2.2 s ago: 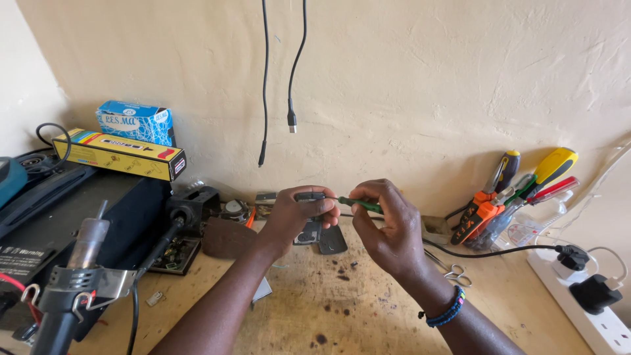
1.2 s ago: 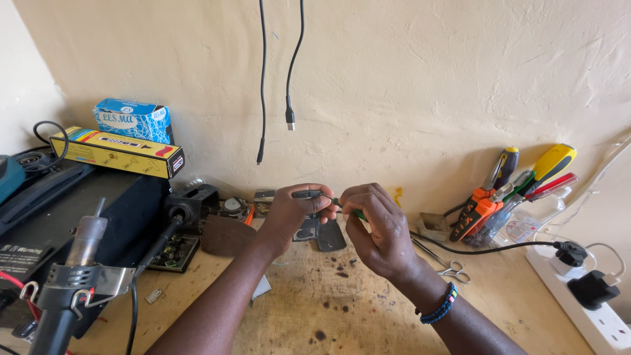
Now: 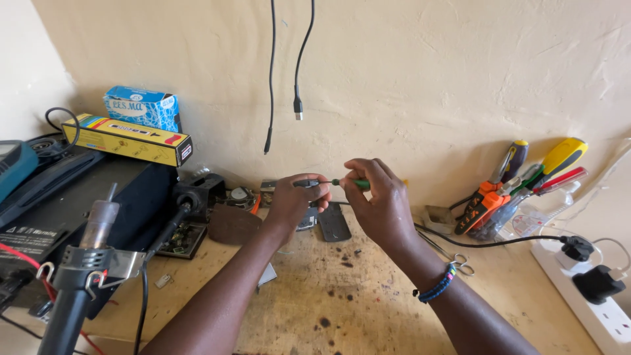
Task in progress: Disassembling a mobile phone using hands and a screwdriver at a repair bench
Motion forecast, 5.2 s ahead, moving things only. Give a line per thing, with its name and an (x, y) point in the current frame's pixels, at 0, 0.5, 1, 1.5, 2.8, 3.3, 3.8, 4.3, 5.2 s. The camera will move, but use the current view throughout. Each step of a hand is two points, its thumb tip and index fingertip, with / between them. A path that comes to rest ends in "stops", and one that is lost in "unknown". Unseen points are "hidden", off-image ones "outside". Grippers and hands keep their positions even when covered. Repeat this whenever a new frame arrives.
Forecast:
small green screwdriver: (349, 182) (350, 181) (353, 182) (349, 182) (367, 199) (369, 195) stops
right hand: (347, 179)/(348, 165) (345, 174)/(346, 170) (344, 178)/(352, 171) (341, 186)/(351, 169) (362, 203)/(364, 196) (368, 198)/(374, 191) (369, 192)/(382, 187) stops

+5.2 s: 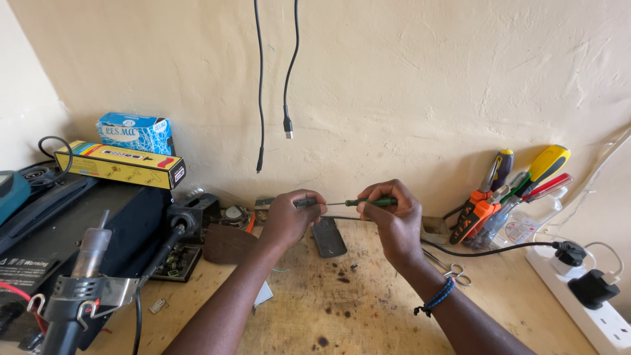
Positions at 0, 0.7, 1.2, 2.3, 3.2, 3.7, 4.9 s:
small green screwdriver: (362, 202) (362, 202) (364, 202) (348, 204) (341, 209) (338, 203) (341, 196)
left hand: (324, 208)/(326, 202) (327, 210)/(327, 203) (326, 209)/(328, 202) (322, 204)/(327, 195) (318, 207)/(328, 200) (315, 207)/(327, 197) (313, 202)/(326, 193)
right hand: (358, 205)/(371, 201) (360, 206)/(372, 201) (360, 204)/(373, 199) (341, 209)/(354, 204) (332, 209)/(336, 204) (334, 204)/(333, 190) (336, 195)/(342, 174)

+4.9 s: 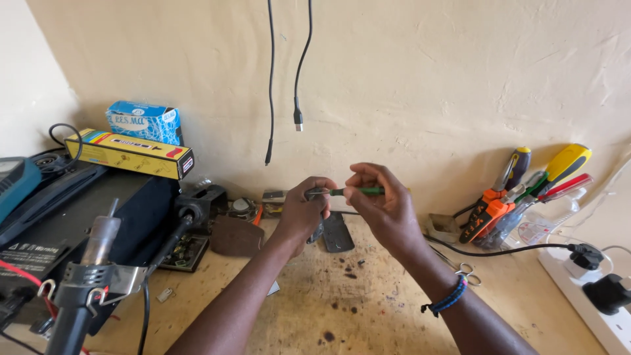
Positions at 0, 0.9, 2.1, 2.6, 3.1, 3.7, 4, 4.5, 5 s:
black opened mobile phone: (315, 214) (314, 212) (307, 207) (307, 203) (312, 206) (320, 212) stops
small green screwdriver: (351, 191) (349, 191) (370, 192) (361, 213) (372, 197) (361, 200) (361, 199) (360, 200) (356, 202)
left hand: (322, 197)/(335, 188) (322, 195)/(334, 188) (319, 200)/(309, 175) (318, 183)/(319, 169) (321, 186)/(322, 179) (303, 168)/(337, 192) (299, 167)/(341, 192) (298, 168)/(341, 194) (294, 167)/(338, 191)
right hand: (347, 190)/(353, 168) (348, 182)/(353, 182) (367, 189)/(389, 170) (354, 211)/(354, 200) (374, 188)/(385, 179) (363, 189)/(372, 191) (363, 190)/(372, 192) (363, 191)/(373, 192) (357, 196)/(368, 195)

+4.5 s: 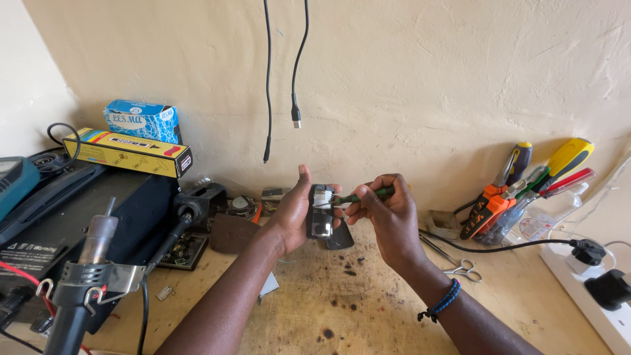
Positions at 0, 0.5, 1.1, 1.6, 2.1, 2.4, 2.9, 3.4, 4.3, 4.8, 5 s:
small green screwdriver: (359, 197) (355, 199) (354, 199) (353, 201) (353, 202) (353, 202) (354, 202) (350, 206) (354, 200) stops
right hand: (362, 189)/(372, 190) (356, 193)/(367, 192) (351, 200)/(362, 195) (350, 202)/(359, 200) (349, 203)/(359, 201) (351, 202)/(359, 202) (349, 204)/(359, 203) (343, 209)/(352, 207) (353, 197)/(347, 179) (342, 199)/(344, 178) (348, 191)/(349, 182)

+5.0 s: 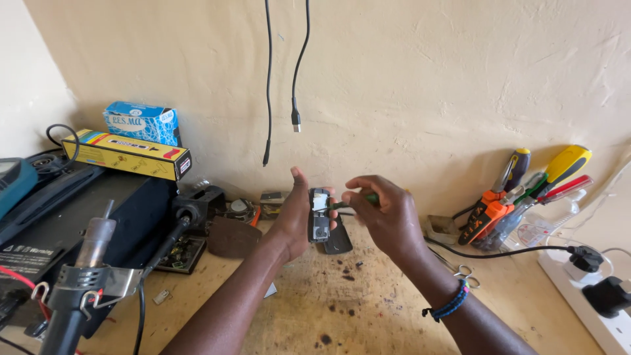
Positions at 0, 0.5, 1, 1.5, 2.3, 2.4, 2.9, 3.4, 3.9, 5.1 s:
black opened mobile phone: (319, 215) (318, 212) (314, 210) (316, 210) (303, 210) (304, 210) (310, 212) stops
small green screwdriver: (353, 201) (353, 199) (350, 199) (351, 200) (359, 217) (361, 213) (372, 203) stops
left hand: (287, 170)/(333, 190) (290, 169)/(330, 190) (291, 166)/(326, 186) (310, 169)/(328, 185) (321, 193)/(320, 195) (321, 194)/(321, 198) (337, 213)/(329, 198) (336, 211)/(329, 195) stops
right hand: (347, 196)/(348, 186) (348, 192)/(348, 187) (340, 202)/(347, 180) (345, 204)/(351, 191) (358, 223)/(354, 217) (361, 218)/(358, 213) (372, 206)/(378, 202) stops

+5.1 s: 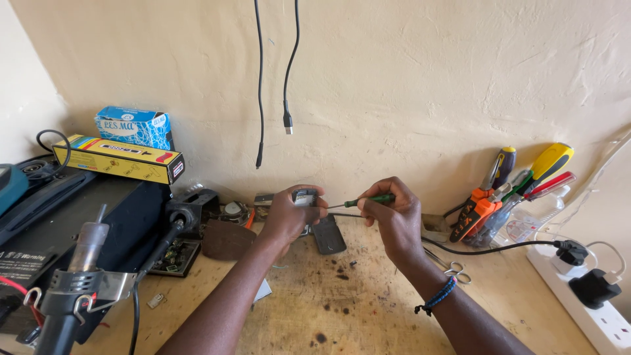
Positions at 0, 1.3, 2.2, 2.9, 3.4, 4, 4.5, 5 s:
black opened mobile phone: (305, 211) (302, 212) (299, 211) (299, 207) (298, 204) (295, 204) stops
small green screwdriver: (362, 201) (330, 230) (325, 225) (326, 224) (332, 220) (329, 220) (337, 214) (333, 215)
left hand: (327, 215)/(322, 192) (292, 171)/(313, 188) (291, 170)/(314, 185) (287, 166)/(310, 180) (285, 166)/(307, 178) (287, 167)/(302, 177) (287, 164)/(300, 172) (294, 169)/(301, 172)
right hand: (361, 203)/(367, 197) (320, 229)/(327, 231) (309, 231)/(310, 211) (311, 229)/(310, 208) (320, 219)/(320, 213) (320, 227)/(317, 207) (326, 212)/(325, 212) (322, 220)/(327, 212)

